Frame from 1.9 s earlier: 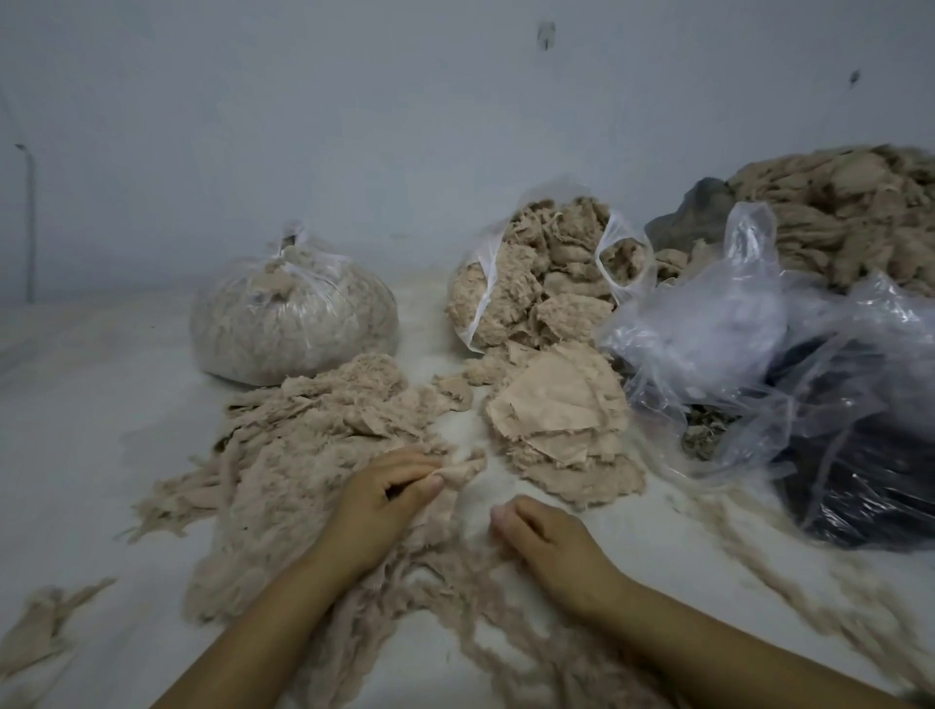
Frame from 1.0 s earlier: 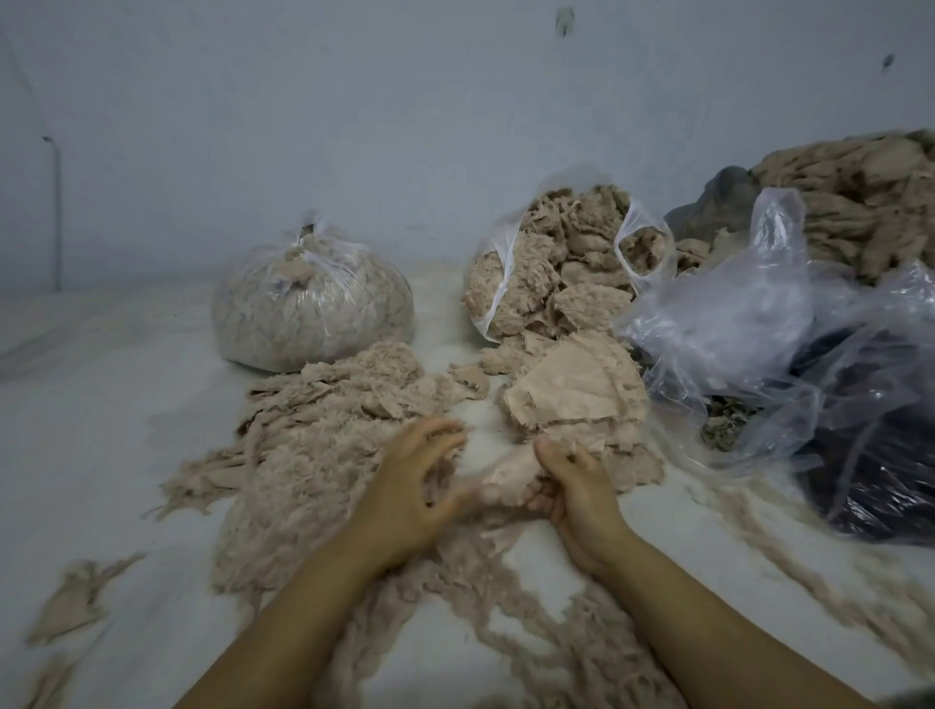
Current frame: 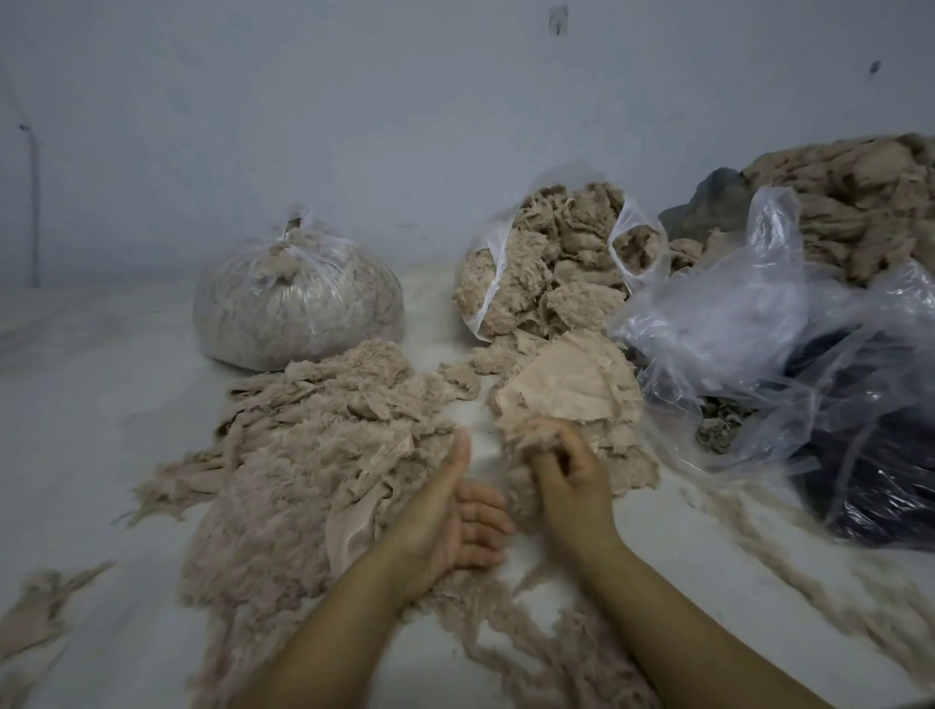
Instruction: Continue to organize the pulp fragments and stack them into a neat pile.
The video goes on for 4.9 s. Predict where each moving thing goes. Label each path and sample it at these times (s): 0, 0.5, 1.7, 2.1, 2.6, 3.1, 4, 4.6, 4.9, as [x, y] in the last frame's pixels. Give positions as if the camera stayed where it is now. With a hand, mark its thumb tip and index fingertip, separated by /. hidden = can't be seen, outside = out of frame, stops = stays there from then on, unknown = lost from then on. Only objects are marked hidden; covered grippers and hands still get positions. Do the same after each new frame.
beige pulp fragment: [526, 465] [451, 474] [439, 466] [483, 499] [439, 511] [528, 477] [612, 519] stops
beige pulp fragment: hidden hidden hidden hidden hidden hidden [372, 531] [432, 510] [431, 520]
tangle of long beige pulp strips: [460, 599] [460, 599] [460, 599] [460, 599] [460, 599] [460, 599] [460, 599] [381, 614] [384, 612]
left hand: [471, 437]/[510, 499] [429, 446]/[445, 448] [407, 448]/[410, 416] [459, 423]/[475, 418] [432, 423]/[448, 426] [456, 437]/[469, 450] [373, 480]/[385, 499] [394, 479]/[407, 493] [395, 473]/[402, 469]
right hand: [531, 443]/[512, 440] [485, 513]/[474, 513] [551, 466]/[572, 495] [481, 511]/[487, 507] [492, 571]/[526, 600] [553, 424]/[553, 434] [404, 512]/[431, 490] [479, 497]/[483, 496] [467, 477]/[473, 499]

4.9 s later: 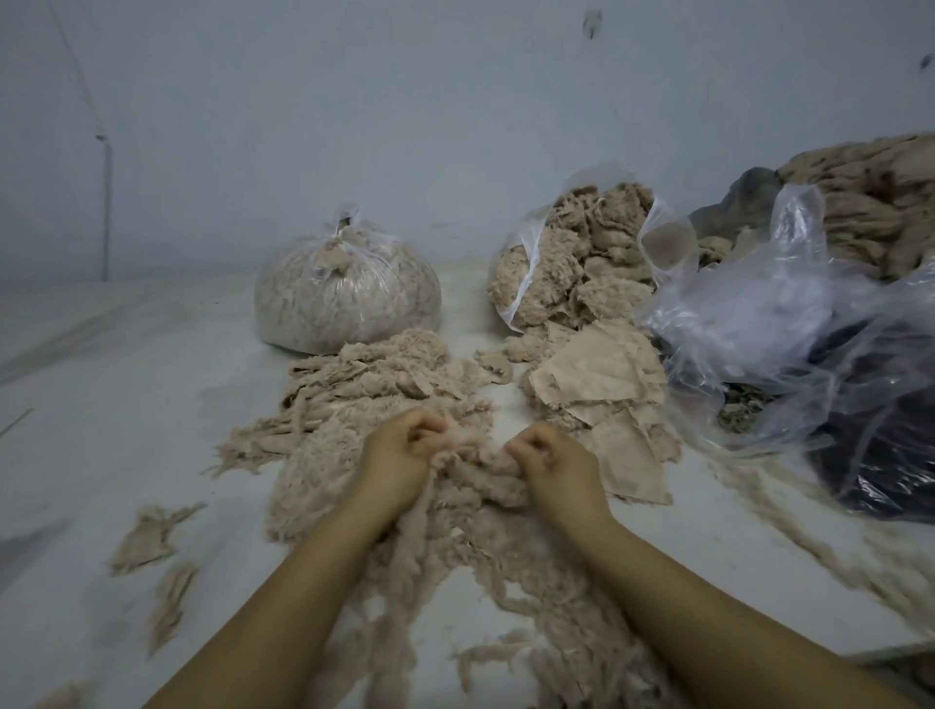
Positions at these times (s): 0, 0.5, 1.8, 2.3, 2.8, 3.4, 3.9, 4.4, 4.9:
beige pulp fragment: [478, 468] [500, 456] [525, 490] [544, 449] [596, 457] [646, 455] stops
beige pulp fragment: hidden hidden hidden hidden hidden [474, 451] [492, 448] [513, 424] [599, 385]
tangle of long beige pulp strips: [441, 534] [507, 559] [507, 559] [507, 559] [507, 559] [507, 559] [457, 538] [462, 530] [471, 517]
left hand: [441, 436]/[449, 431] [442, 444]/[458, 431] [523, 412]/[525, 427] [501, 388]/[537, 419] [441, 416]/[434, 437] [449, 444]/[461, 420] [416, 411]/[417, 425] [445, 436]/[439, 400] [448, 449]/[474, 416]
right hand: [505, 442]/[510, 459] [543, 406]/[534, 397] [528, 427]/[530, 451] [547, 413]/[539, 415] [611, 412]/[624, 412] [466, 411]/[469, 423] [533, 396]/[537, 417] [534, 395]/[534, 402] [570, 376]/[586, 352]

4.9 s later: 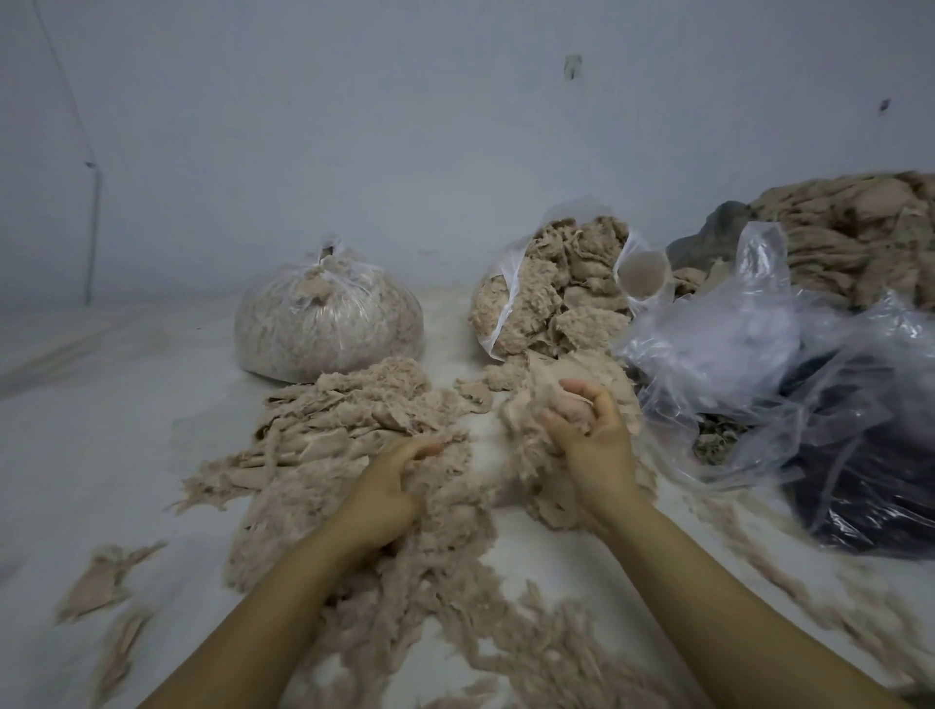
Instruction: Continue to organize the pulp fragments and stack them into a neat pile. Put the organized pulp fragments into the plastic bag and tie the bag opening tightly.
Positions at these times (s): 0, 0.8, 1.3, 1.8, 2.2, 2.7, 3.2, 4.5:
beige pulp fragment: [544, 436] [503, 498] [554, 494] [617, 502] stops
beige pulp fragment: hidden hidden hidden [445, 517] [472, 506] [534, 455] [444, 504] [406, 483]
tangle of long beige pulp strips: [431, 563] [453, 596] [453, 596] [453, 596] [414, 596] [418, 578] [431, 585] [431, 585]
left hand: [419, 485]/[446, 450] [478, 489]/[475, 421] [433, 473]/[426, 461] [470, 464]/[474, 447] [415, 510]/[418, 526] [430, 481]/[431, 441] [449, 463]/[461, 466] [379, 411]/[391, 415]
right hand: [541, 410]/[557, 387] [487, 478]/[467, 484] [574, 432]/[572, 456] [442, 496]/[449, 489] [517, 432]/[519, 451] [527, 402]/[540, 439] [492, 425]/[491, 442] [459, 586]/[473, 603]

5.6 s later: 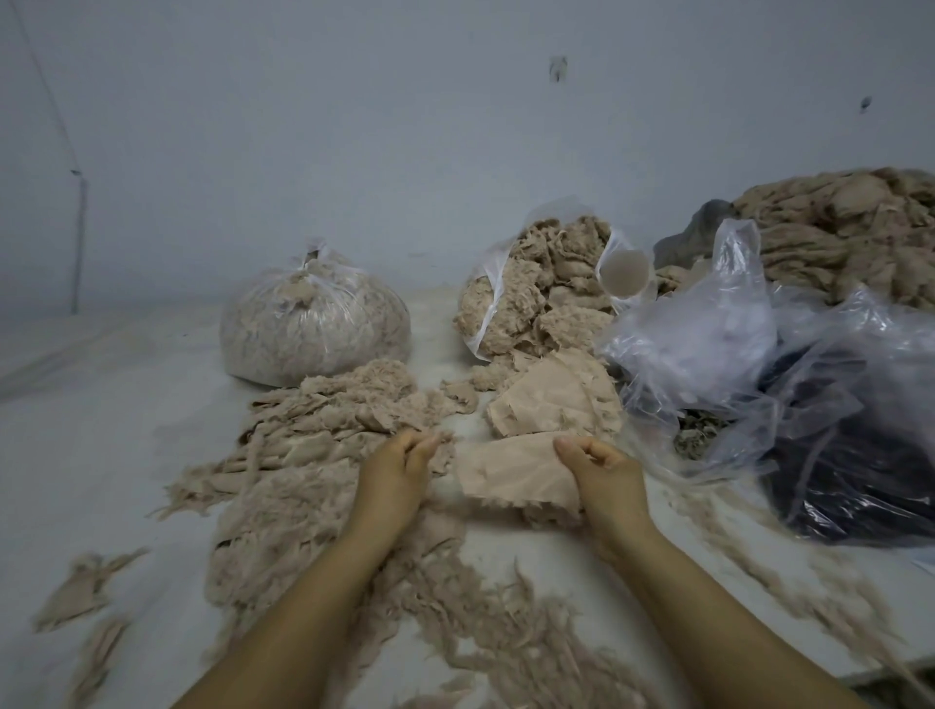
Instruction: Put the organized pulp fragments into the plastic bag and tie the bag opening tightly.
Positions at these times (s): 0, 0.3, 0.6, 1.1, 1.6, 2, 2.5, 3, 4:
beige pulp fragment: [519, 471] [548, 486] [561, 496] stops
beige pulp fragment: hidden hidden hidden [399, 477] [400, 513] [394, 519] [430, 519] [460, 509] [474, 502]
tangle of long beige pulp strips: [416, 570] [416, 570] [353, 581] [317, 567] [315, 610] [314, 607] [326, 615] [342, 621] [393, 596]
left hand: [433, 432]/[425, 465] [388, 467]/[388, 473] [346, 508]/[356, 490] [297, 475]/[317, 473] [383, 507]/[390, 499] [318, 502]/[351, 491] [367, 529]/[391, 480] [454, 464]/[466, 437] [476, 470]/[481, 485]
right hand: [554, 440]/[545, 450] [576, 446]/[587, 427] [453, 586]/[472, 599] [496, 417]/[496, 444] [371, 545]/[388, 477] [465, 528]/[449, 526] [479, 508]/[465, 512] [443, 498]/[464, 468] [505, 515]/[497, 463]

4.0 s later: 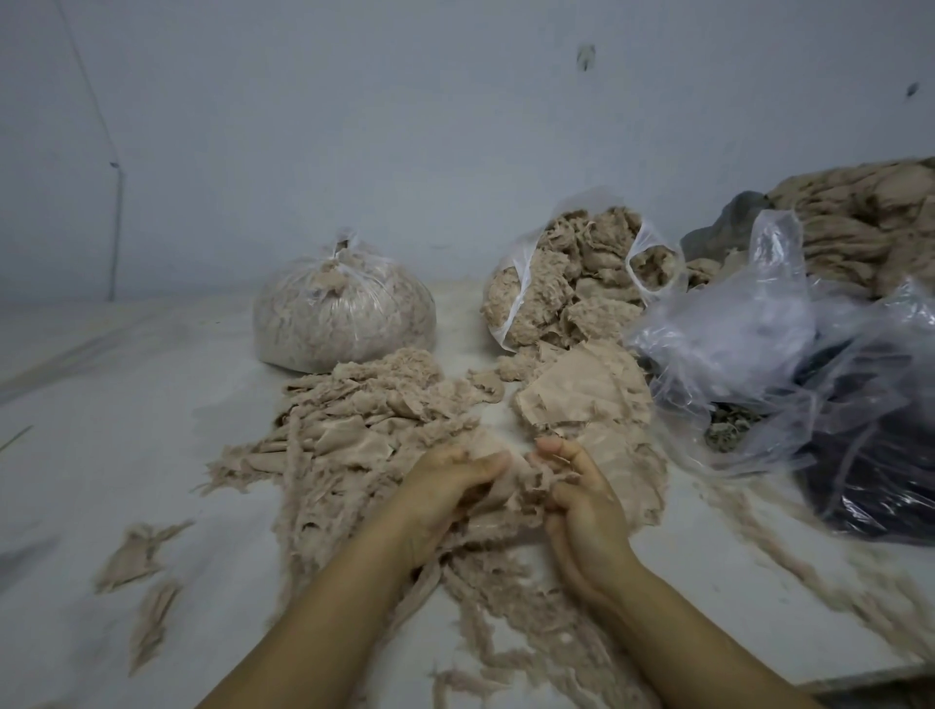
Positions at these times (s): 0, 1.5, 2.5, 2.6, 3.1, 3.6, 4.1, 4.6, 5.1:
beige pulp fragment: [507, 487] [488, 487] [429, 431] [454, 441] [529, 476] [551, 462] [510, 484] [575, 436] [617, 462]
left hand: [511, 455]/[515, 470] [469, 409]/[484, 427] [396, 382]/[420, 386] [428, 386]/[449, 394] [493, 443]/[485, 479] [473, 451]/[471, 454] [481, 412]/[484, 430] [480, 415]/[486, 446] [481, 455]/[479, 478]
right hand: [537, 501]/[530, 450] [491, 474]/[501, 517] [511, 510]/[521, 562] [502, 490]/[500, 516] [564, 409]/[553, 435] [600, 396]/[570, 401] [513, 452]/[504, 463] [602, 395]/[593, 412] [472, 494]/[498, 505]

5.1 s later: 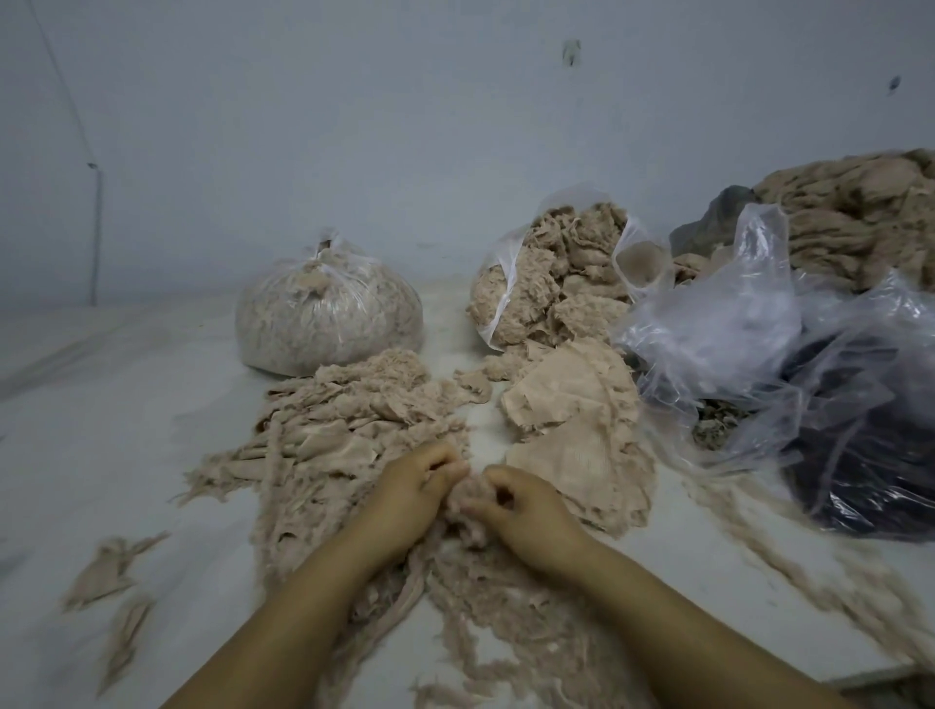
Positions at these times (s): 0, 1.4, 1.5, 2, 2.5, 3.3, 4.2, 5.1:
beige pulp fragment: [470, 507] [475, 504] [477, 504] [512, 515] [486, 511] [527, 496] [451, 467] [508, 471]
left hand: [464, 459]/[461, 482] [467, 447]/[478, 452] [472, 446]/[485, 452] [415, 431]/[423, 436] [468, 474]/[481, 468] [416, 419]/[417, 461] [455, 401]/[453, 446] [452, 434]/[468, 456]
right hand: [455, 499]/[482, 510] [490, 467]/[494, 482] [482, 459]/[492, 478] [499, 453]/[526, 482] [506, 450]/[511, 469] [526, 420]/[516, 444] [464, 527]/[475, 538] [548, 422]/[537, 446]

